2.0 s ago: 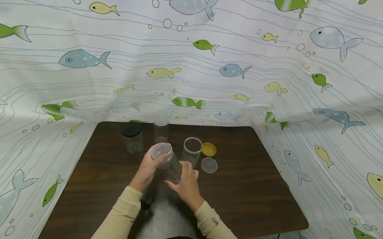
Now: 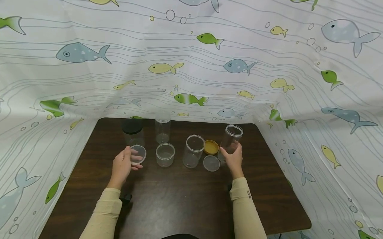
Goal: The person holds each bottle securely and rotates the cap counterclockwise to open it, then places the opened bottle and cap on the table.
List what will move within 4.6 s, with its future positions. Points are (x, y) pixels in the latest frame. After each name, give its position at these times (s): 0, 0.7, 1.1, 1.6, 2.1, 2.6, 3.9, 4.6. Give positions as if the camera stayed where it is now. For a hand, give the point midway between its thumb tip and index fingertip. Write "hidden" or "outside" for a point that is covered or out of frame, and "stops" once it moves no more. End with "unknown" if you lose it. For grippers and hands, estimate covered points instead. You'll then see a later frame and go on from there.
large wide clear jar: (134, 138) (134, 138) (134, 138) (134, 138) (134, 138) (136, 137) (128, 132) (147, 148)
black screw lid: (132, 126) (132, 126) (132, 126) (132, 126) (132, 126) (133, 126) (127, 117) (149, 131)
left hand: (129, 150) (126, 156) (128, 159) (123, 163) (120, 142) (127, 130) (122, 124) (144, 142)
right hand: (226, 145) (228, 149) (227, 149) (227, 149) (227, 150) (226, 149) (236, 149) (183, 152)

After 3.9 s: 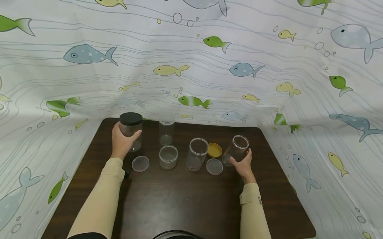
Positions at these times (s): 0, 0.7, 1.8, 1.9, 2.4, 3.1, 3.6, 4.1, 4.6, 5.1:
large wide clear jar: (132, 135) (151, 152) (166, 168) (165, 170) (165, 170) (164, 168) (165, 179) (161, 172) (163, 172) (165, 178)
black screw lid: (131, 119) (154, 134) (173, 153) (172, 155) (172, 153) (172, 153) (174, 160) (165, 153) (169, 155) (172, 160)
left hand: (126, 126) (148, 145) (166, 164) (167, 166) (166, 166) (163, 164) (167, 171) (158, 164) (162, 167) (166, 171)
right hand: (240, 153) (188, 156) (166, 155) (166, 156) (171, 152) (166, 154) (170, 161) (171, 156) (164, 155) (170, 158)

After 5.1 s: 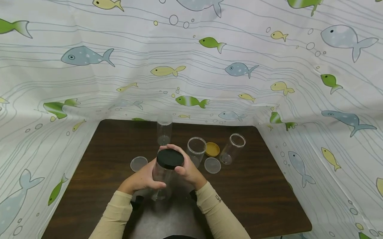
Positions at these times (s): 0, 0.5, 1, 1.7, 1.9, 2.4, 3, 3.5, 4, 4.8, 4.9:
large wide clear jar: (163, 177) (160, 173) (161, 167) (161, 176) (162, 179) (159, 172) (163, 169) (164, 180) (162, 179) (161, 170) (162, 172)
black screw lid: (170, 158) (163, 152) (163, 150) (167, 158) (168, 159) (161, 151) (168, 152) (169, 162) (168, 160) (164, 154) (167, 155)
left hand: (164, 169) (159, 163) (156, 160) (162, 168) (163, 171) (158, 162) (162, 165) (164, 173) (163, 171) (160, 166) (162, 167)

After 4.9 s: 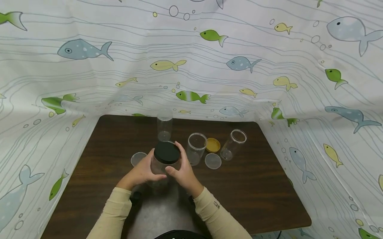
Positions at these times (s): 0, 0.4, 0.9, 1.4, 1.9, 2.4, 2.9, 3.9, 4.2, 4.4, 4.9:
large wide clear jar: (162, 169) (165, 180) (164, 178) (160, 160) (164, 162) (166, 175) (168, 175) (164, 163) (163, 169) (164, 171) (160, 162)
black screw lid: (167, 152) (171, 161) (170, 159) (161, 144) (169, 148) (174, 158) (173, 155) (167, 148) (169, 153) (169, 154) (161, 145)
left hand: (162, 164) (166, 174) (164, 169) (155, 155) (162, 158) (167, 167) (167, 165) (161, 159) (164, 163) (165, 164) (157, 156)
right hand: (168, 154) (167, 160) (172, 154) (174, 149) (170, 148) (170, 154) (176, 149) (167, 148) (164, 152) (165, 152) (171, 147)

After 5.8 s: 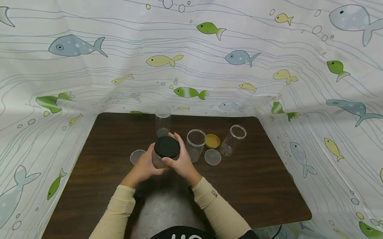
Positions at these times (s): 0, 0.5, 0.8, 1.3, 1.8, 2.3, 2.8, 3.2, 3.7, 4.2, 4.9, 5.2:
large wide clear jar: (162, 161) (164, 172) (162, 168) (155, 155) (159, 158) (163, 167) (165, 170) (157, 159) (161, 161) (164, 175) (160, 164) (155, 155)
black screw lid: (167, 147) (169, 155) (165, 150) (156, 139) (161, 142) (168, 151) (169, 153) (158, 144) (163, 147) (169, 160) (161, 146) (156, 140)
left hand: (160, 157) (164, 165) (161, 159) (150, 150) (154, 152) (163, 161) (164, 161) (154, 153) (157, 157) (165, 169) (156, 156) (150, 151)
right hand: (165, 145) (166, 151) (170, 145) (165, 150) (165, 148) (163, 151) (171, 147) (169, 148) (165, 150) (165, 158) (169, 149) (164, 151)

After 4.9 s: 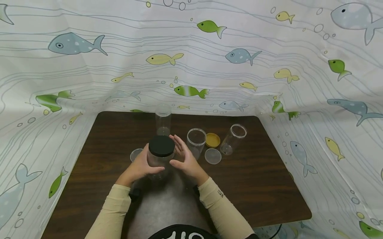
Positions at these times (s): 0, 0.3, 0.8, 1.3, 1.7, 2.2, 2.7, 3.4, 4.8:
large wide clear jar: (160, 163) (155, 154) (161, 161) (165, 173) (166, 173) (160, 164) (160, 165) (161, 165) (140, 144)
black screw lid: (162, 145) (156, 139) (165, 146) (169, 156) (168, 154) (162, 148) (164, 151) (166, 151) (183, 161)
left hand: (156, 155) (150, 150) (159, 156) (164, 165) (164, 164) (158, 157) (159, 161) (162, 161) (137, 143)
right hand: (169, 148) (164, 150) (164, 147) (164, 153) (172, 148) (168, 148) (159, 151) (159, 151) (182, 165)

